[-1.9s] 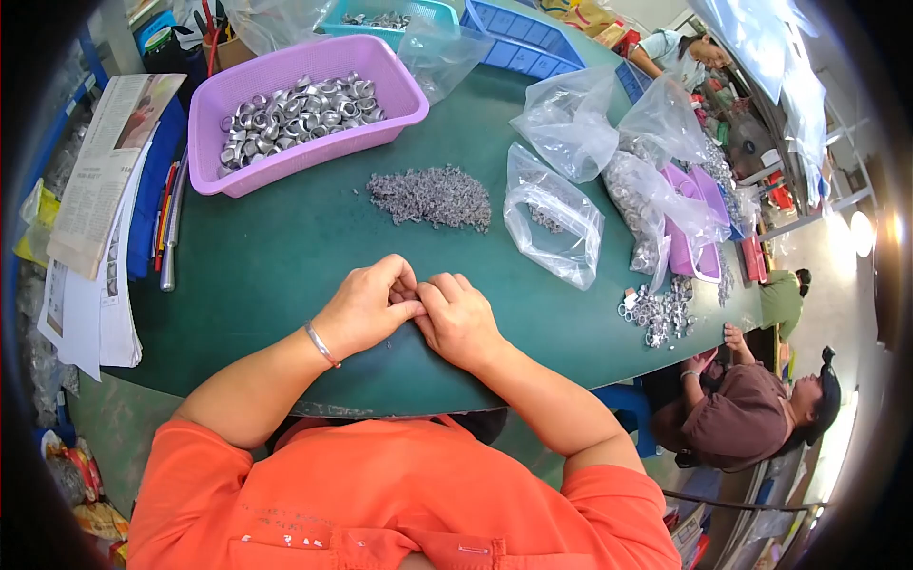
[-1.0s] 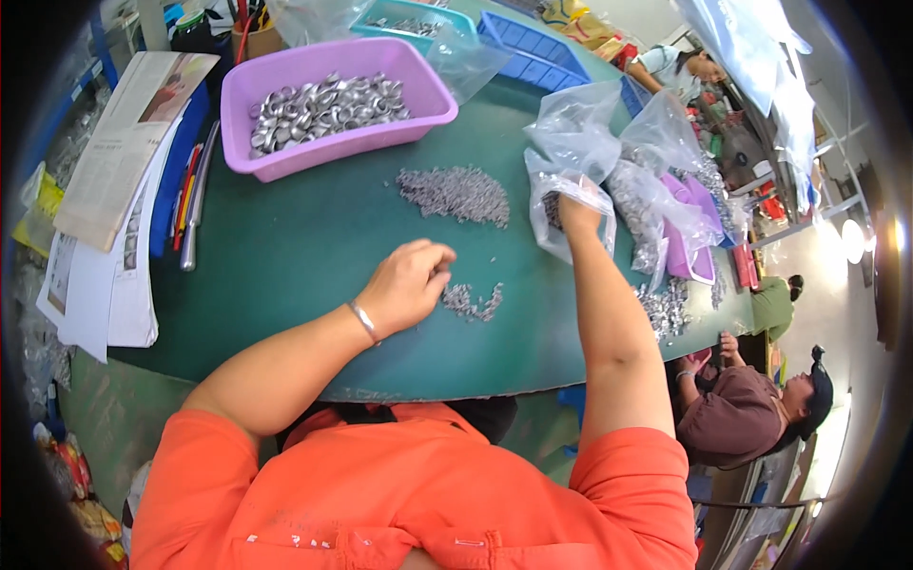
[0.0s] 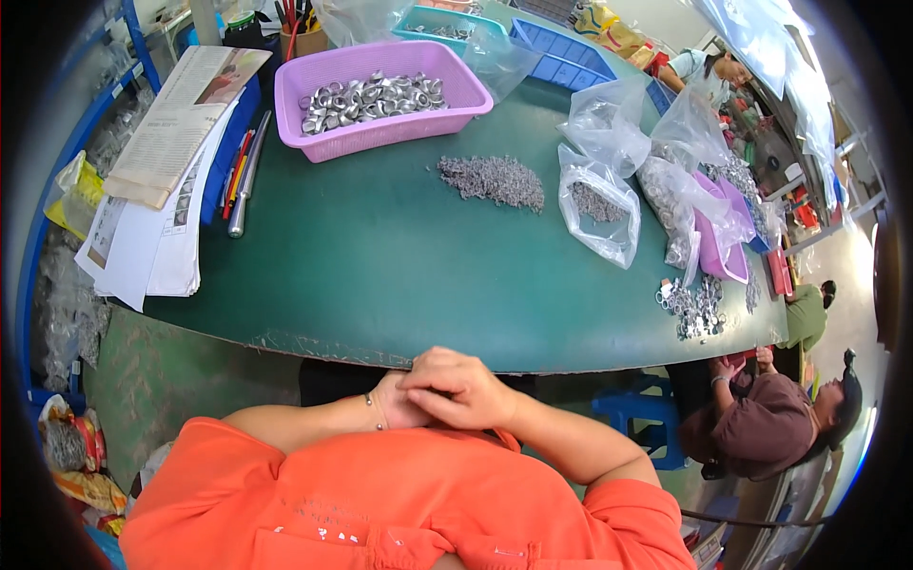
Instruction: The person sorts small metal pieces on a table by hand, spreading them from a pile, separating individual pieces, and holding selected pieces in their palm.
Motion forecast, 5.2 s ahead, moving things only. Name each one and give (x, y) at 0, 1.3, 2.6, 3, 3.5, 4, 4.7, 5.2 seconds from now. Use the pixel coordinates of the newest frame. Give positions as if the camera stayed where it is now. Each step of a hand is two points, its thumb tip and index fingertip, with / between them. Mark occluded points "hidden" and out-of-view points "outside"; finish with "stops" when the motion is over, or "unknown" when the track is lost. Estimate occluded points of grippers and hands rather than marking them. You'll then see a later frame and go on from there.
pile of small grey metal pieces: (492, 181) (494, 182) (446, 251) (469, 219) (464, 201) stops
left hand: (442, 373)/(463, 378) (459, 142)/(455, 145) (412, 317)/(417, 215) (468, 236)/(471, 180) (431, 283)/(452, 256) (427, 312)/(446, 291) (409, 238)/(417, 233) unknown
right hand: (414, 391)/(406, 386) (507, 267)/(522, 230) (479, 199)/(483, 184) (456, 245)/(477, 193) (489, 282)/(476, 249) (497, 335)/(488, 307) (485, 335)/(486, 324) (485, 337)/(482, 324)

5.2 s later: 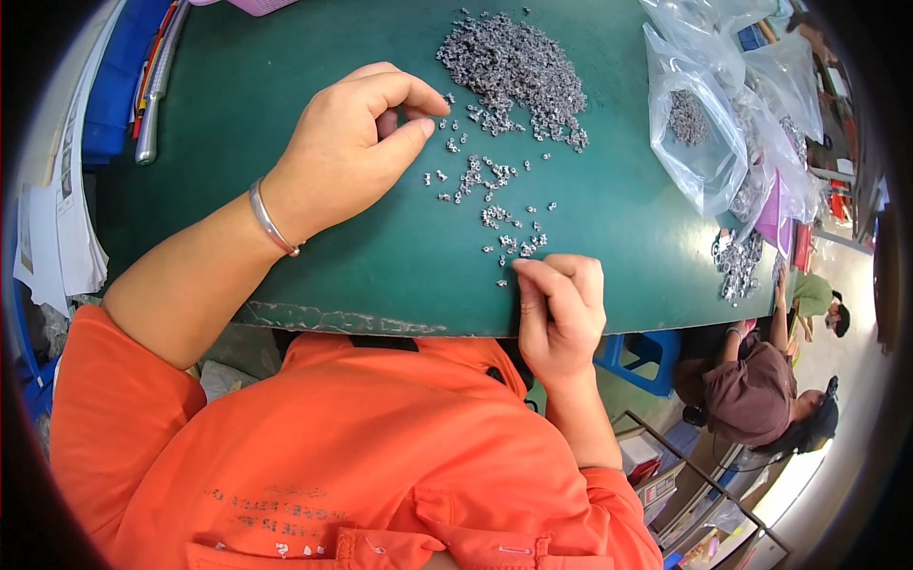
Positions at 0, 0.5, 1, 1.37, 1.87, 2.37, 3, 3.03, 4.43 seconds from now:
right hand: (518, 277)/(518, 264) (503, 269)/(514, 264) (503, 268)/(509, 256) (525, 274)/(533, 266) (505, 272)/(512, 261) (506, 271)/(511, 265) (490, 299)/(500, 293) (487, 302)/(498, 296) (514, 280)/(518, 271)

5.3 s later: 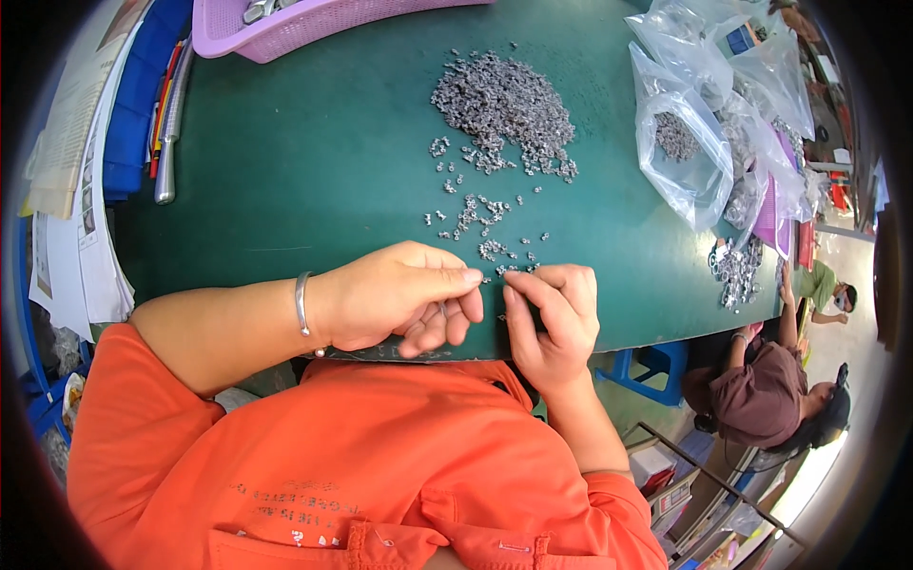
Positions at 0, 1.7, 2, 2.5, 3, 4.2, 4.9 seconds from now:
right hand: (495, 298)/(504, 284) (511, 299)/(516, 291) (526, 302)/(527, 289) (531, 314)/(523, 293) (529, 321)/(524, 307) (526, 296)/(529, 286) (530, 283)/(535, 277)

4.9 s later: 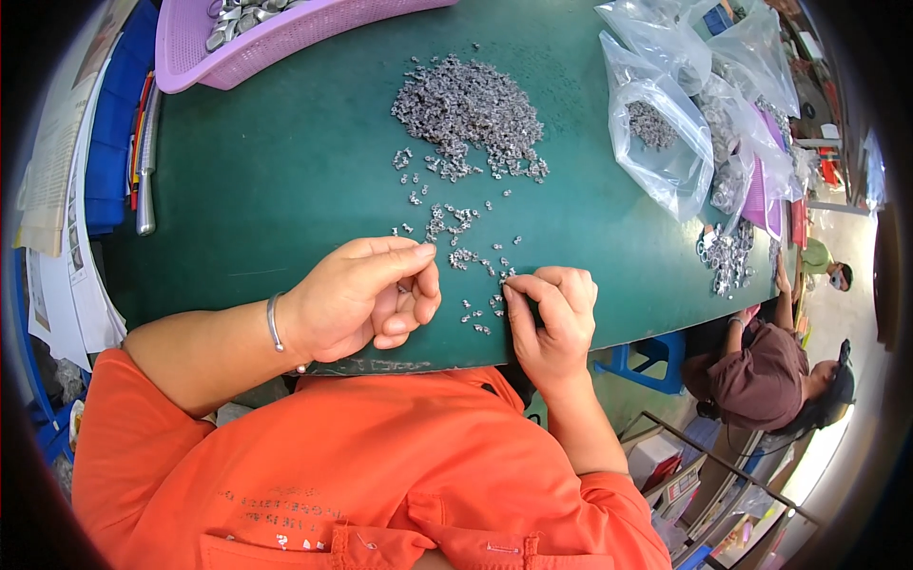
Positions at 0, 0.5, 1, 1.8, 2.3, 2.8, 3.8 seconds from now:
right hand: (510, 288)/(514, 282) (514, 296)/(513, 290) (523, 290)/(528, 276) (526, 288)/(533, 278) (526, 279)/(533, 269) (522, 275)/(522, 269) (544, 297)/(530, 277)

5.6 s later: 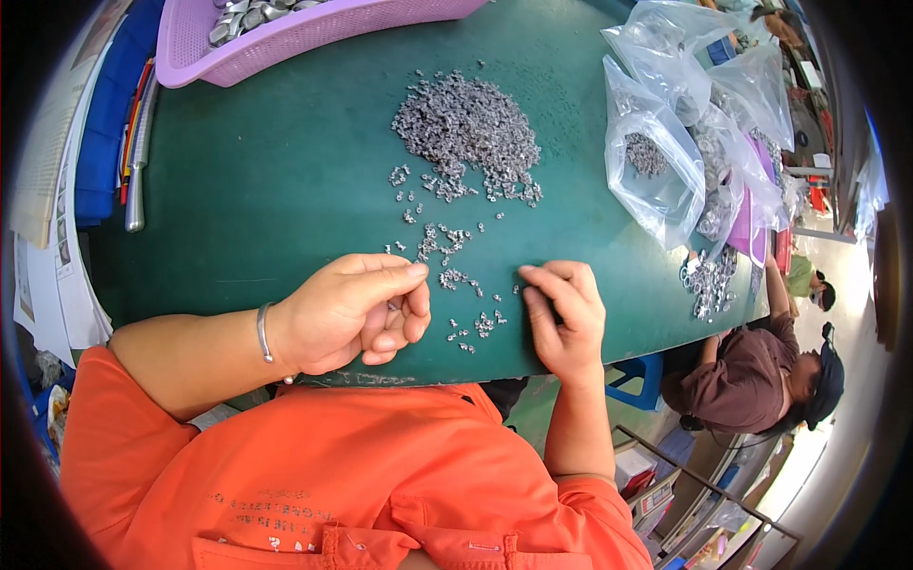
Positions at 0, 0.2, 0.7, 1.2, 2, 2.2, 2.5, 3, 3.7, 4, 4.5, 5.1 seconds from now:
left hand: (412, 260)/(417, 309) (414, 261)/(419, 310) (420, 265)/(419, 310) (416, 260)/(419, 309) (417, 260)/(414, 298) (411, 254)/(415, 289) stops
right hand: (529, 289)/(529, 277) (522, 277)/(524, 266) (505, 239)/(500, 225) (487, 306)/(490, 288) (472, 282)/(461, 267) (479, 268)/(467, 254) (500, 284)/(494, 276) (514, 258)/(510, 249) (503, 264)/(499, 259) (516, 244)/(514, 233) (495, 261)/(465, 246) (496, 254)/(499, 243)

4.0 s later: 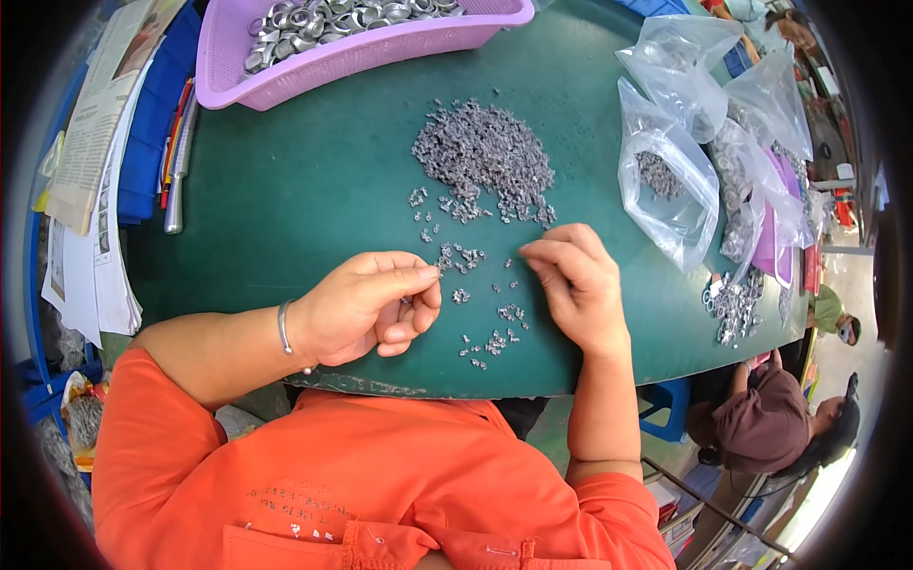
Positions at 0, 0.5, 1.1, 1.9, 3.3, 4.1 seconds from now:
right hand: (531, 264)/(528, 253) (510, 280)/(479, 264) (512, 273)/(514, 262) (520, 276)/(510, 266) (486, 297)/(484, 291) (484, 296)/(477, 286)

